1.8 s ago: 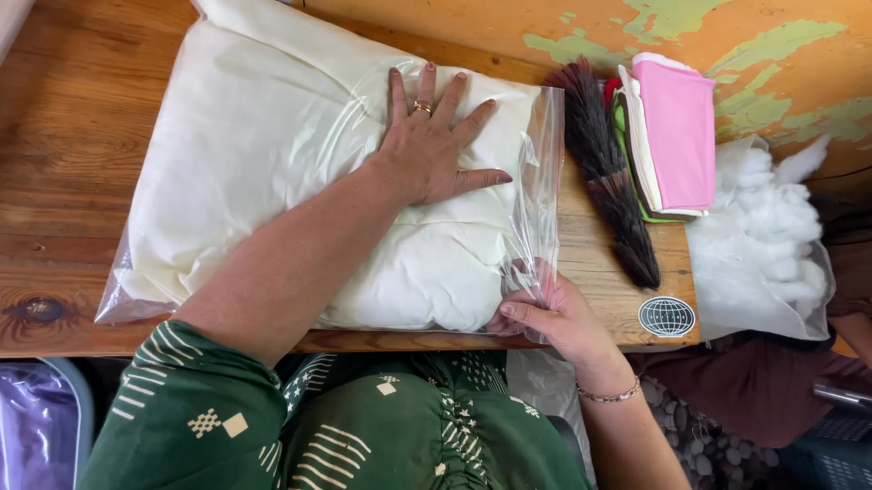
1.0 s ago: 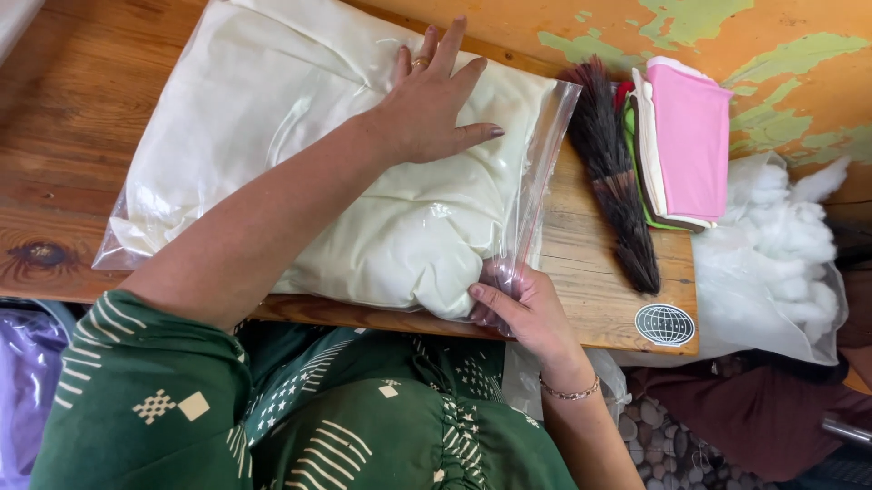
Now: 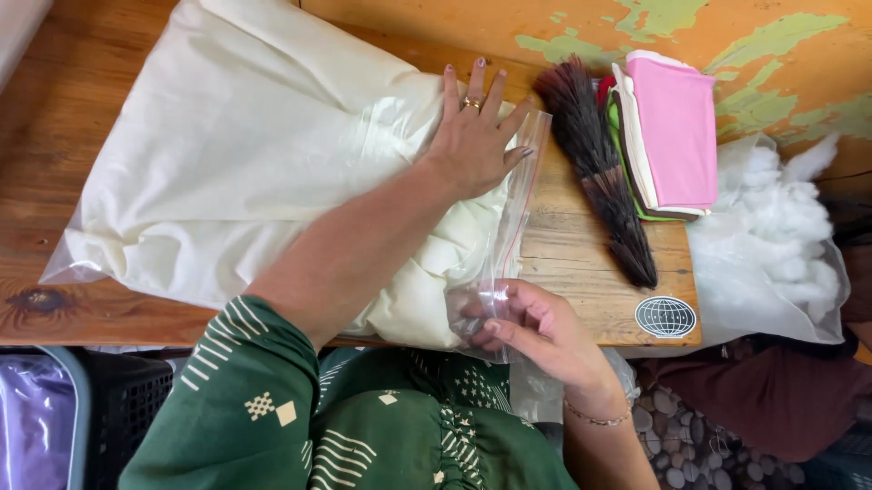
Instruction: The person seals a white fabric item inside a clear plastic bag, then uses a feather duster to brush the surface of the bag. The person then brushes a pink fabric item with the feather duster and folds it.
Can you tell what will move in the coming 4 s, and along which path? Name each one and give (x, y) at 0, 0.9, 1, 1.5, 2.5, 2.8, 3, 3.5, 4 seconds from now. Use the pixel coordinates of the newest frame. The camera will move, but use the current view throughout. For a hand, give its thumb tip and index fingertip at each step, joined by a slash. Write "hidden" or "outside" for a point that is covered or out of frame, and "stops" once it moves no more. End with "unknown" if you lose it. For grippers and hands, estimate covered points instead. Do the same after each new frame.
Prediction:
clear plastic zip bag with white fabric inside: (300, 177) (296, 178) (298, 182) (296, 180) (328, 201) (328, 189) (326, 176) (298, 170) (297, 167)
left hand: (536, 150)/(534, 98) (530, 151)/(524, 103) (528, 155)/(522, 106) (525, 150)/(520, 107) (562, 102)/(548, 51) (557, 111)/(533, 99) (544, 92)/(534, 95) (525, 89)/(532, 85) (531, 92)/(533, 89)
right hand: (488, 326)/(473, 295) (500, 329)/(509, 345) (537, 286)/(529, 284) (533, 109)/(541, 108) (557, 97)/(554, 102) (566, 93)/(565, 91) (570, 83)/(568, 73) (518, 104)/(522, 111) (521, 101)/(524, 101)

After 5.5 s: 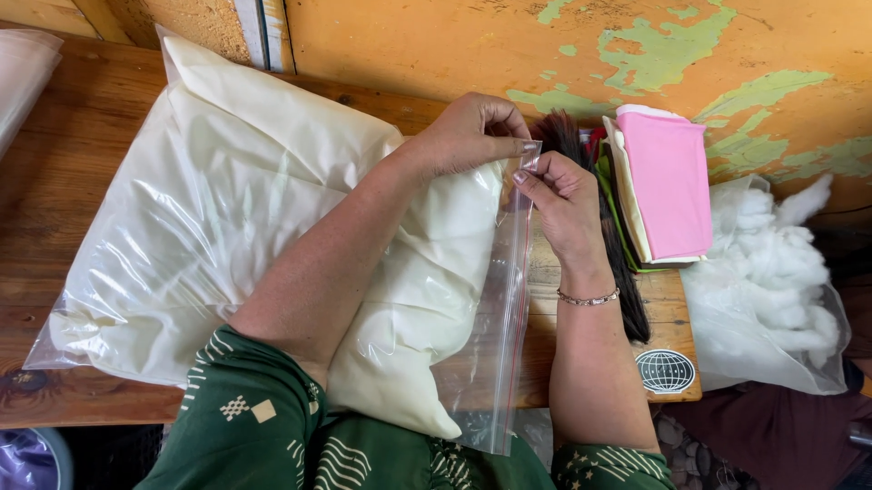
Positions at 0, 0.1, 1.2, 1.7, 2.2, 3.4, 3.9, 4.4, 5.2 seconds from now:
clear plastic zip bag with white fabric inside: (286, 238) (286, 238) (269, 236) (266, 234) (266, 235) (292, 225) (291, 225) (292, 224) (299, 234)
left hand: (527, 148)/(531, 143) (526, 145)/(526, 145) (463, 43)/(441, 59) (457, 57)/(446, 62) (528, 93)/(512, 56) (481, 200)/(471, 174) (493, 203)/(479, 175) (494, 207)/(483, 177) (495, 221)/(477, 216)
right hand: (507, 169)/(511, 174) (513, 172)/(518, 180) (485, 250)/(497, 257) (467, 222)/(470, 227) (470, 206)/(473, 213) (495, 201)/(498, 208) (484, 173)/(483, 177) (490, 170)/(491, 172) (487, 182)/(498, 195)

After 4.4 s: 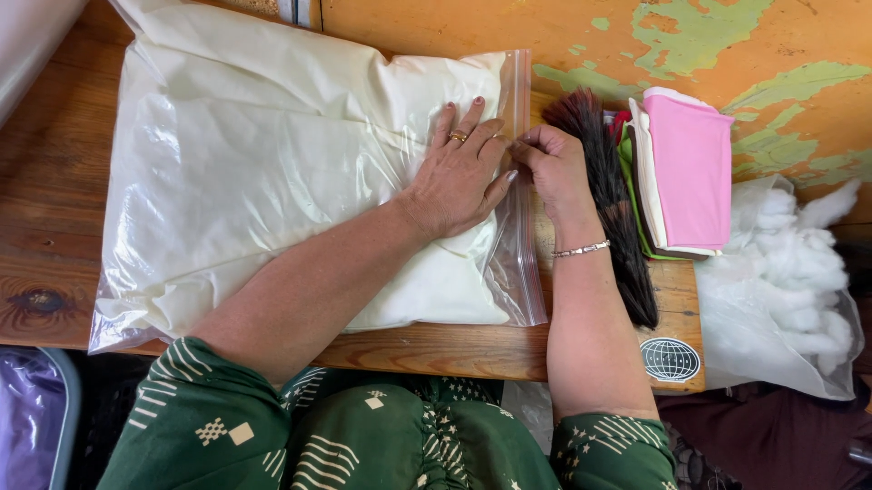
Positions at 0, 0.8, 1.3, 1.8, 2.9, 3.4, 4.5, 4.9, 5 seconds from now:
clear plastic zip bag with white fabric inside: (311, 180) (318, 188) (319, 186) (316, 186) (320, 185) (319, 184) (295, 178) stops
left hand: (515, 176)/(506, 145) (514, 192)/(496, 185) (508, 196)/(497, 188) (507, 201)/(496, 188) (511, 209)/(500, 193) (502, 197)/(492, 182) (449, 156)/(456, 132) (467, 152)/(492, 136) (479, 153)/(488, 139)
right hand: (512, 143)/(513, 146) (510, 149)/(520, 164) (536, 166)/(530, 170) (507, 152)/(512, 158) (525, 151)/(526, 169) (518, 183)/(519, 188) (496, 204)/(522, 213) (503, 189)/(506, 198) (505, 191)/(512, 205)

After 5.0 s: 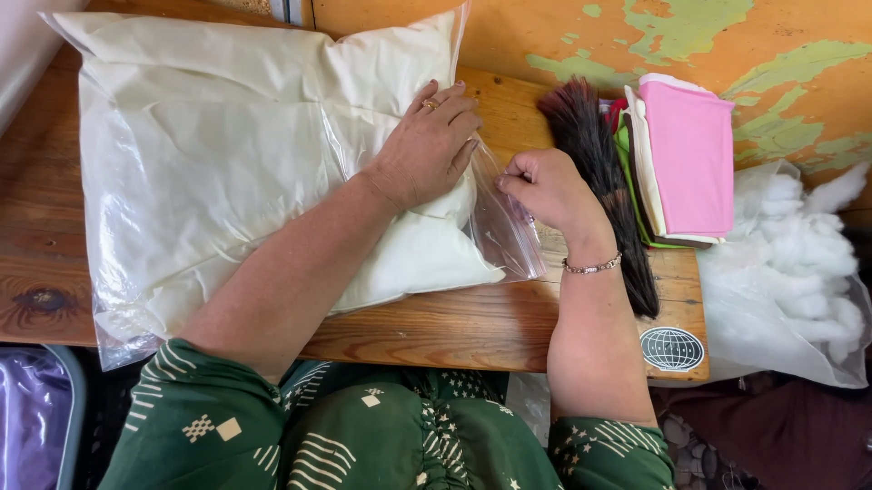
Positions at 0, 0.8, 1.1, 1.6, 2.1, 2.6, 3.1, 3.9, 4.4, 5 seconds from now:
clear plastic zip bag with white fabric inside: (286, 170) (279, 168) (280, 172) (281, 172) (275, 174) (279, 175) (280, 175) (275, 189) (281, 195) (299, 198)
left hand: (471, 145)/(479, 131) (474, 154)/(458, 155) (470, 152)/(457, 152) (478, 160)/(463, 160) (473, 161)/(461, 162) (500, 218)/(477, 214) (489, 227)/(478, 208) (477, 286)/(478, 222) (478, 311)/(475, 245) (356, 329)/(386, 267)
right hand: (498, 182)/(506, 196) (497, 195)/(521, 211) (491, 186)/(500, 196) (492, 189)/(518, 204) (509, 260)/(514, 294) (533, 254)/(537, 257) (497, 267)/(509, 249) (489, 262)/(502, 238) (472, 193)/(493, 162) (483, 294)/(482, 286)

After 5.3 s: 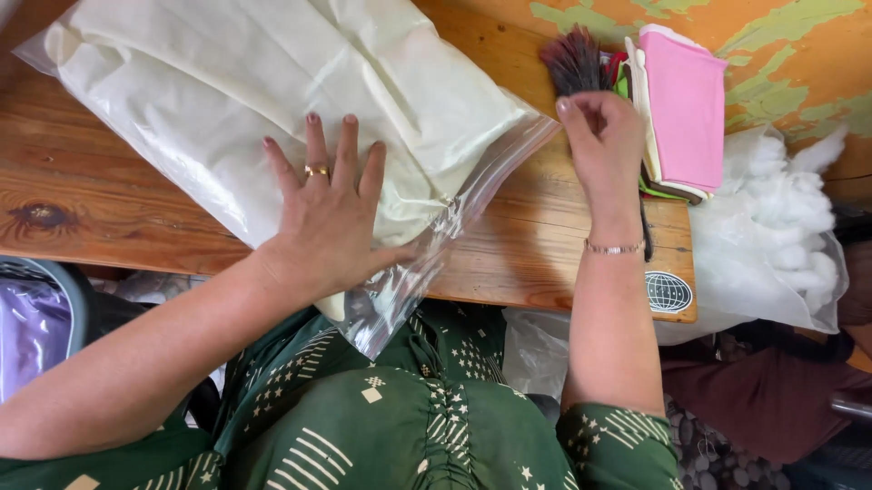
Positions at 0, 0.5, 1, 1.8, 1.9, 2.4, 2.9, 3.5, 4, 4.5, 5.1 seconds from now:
clear plastic zip bag with white fabric inside: (307, 122) (298, 121) (507, 76) (475, 108) (475, 108) (470, 116) (468, 121) (469, 117) (466, 119) (464, 119) (462, 126)
left hand: (418, 257)/(378, 147) (419, 290)/(396, 187) (419, 188)/(462, 107) (431, 207)/(422, 209) (430, 205)/(423, 209) (431, 228)/(426, 234) (416, 240)/(417, 244) (430, 235)/(420, 238) (412, 235)/(412, 241) (410, 242)/(409, 247) (409, 245)/(405, 251)
right hand: (558, 105)/(564, 103) (398, 86)/(417, 60) (592, 88)/(647, 70) (491, 237)/(490, 230) (495, 230)/(492, 227) (489, 253)/(491, 251) (516, 255)/(514, 252) (539, 252)/(539, 254) (571, 260)/(567, 260) (526, 273)/(527, 258) (493, 259)/(491, 259)

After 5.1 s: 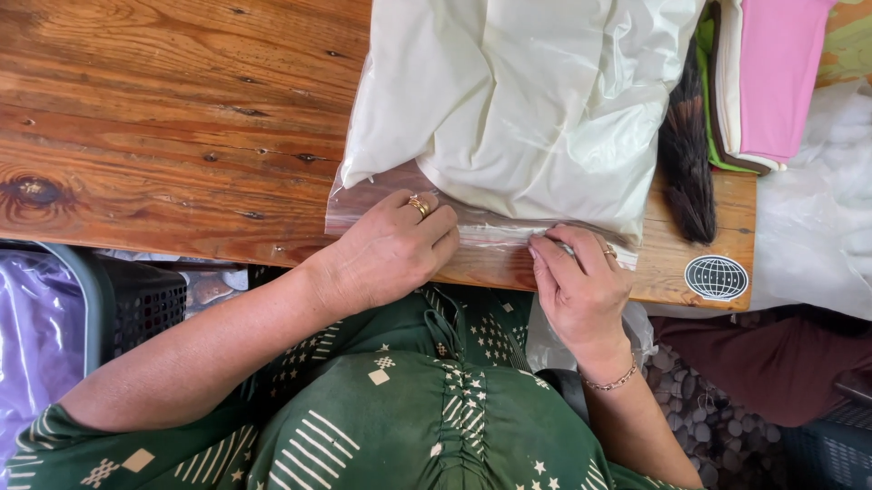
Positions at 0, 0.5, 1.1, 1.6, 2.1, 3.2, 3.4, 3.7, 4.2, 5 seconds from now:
clear plastic zip bag with white fabric inside: (515, 84) (514, 89) (512, 89) (514, 85) (519, 78) (526, 61) (512, 70) (506, 66) (519, 83) (552, 89)
left hand: (446, 229)/(440, 235) (448, 238)/(442, 243) (448, 243)/(446, 242) (449, 241)/(446, 242) (368, 211)/(357, 216) (500, 232)/(466, 239) (525, 252)/(486, 260) (535, 285)/(507, 278) (545, 298)/(529, 295) (576, 272)/(527, 279)
right hand: (537, 244)/(535, 244) (532, 257)/(528, 249) (504, 260)/(498, 238) (467, 258)/(470, 232) (459, 249)/(469, 227) (621, 208)/(612, 228) (548, 248)/(578, 196) (540, 245)/(557, 237) (556, 264)/(556, 266) (574, 263)/(592, 281)

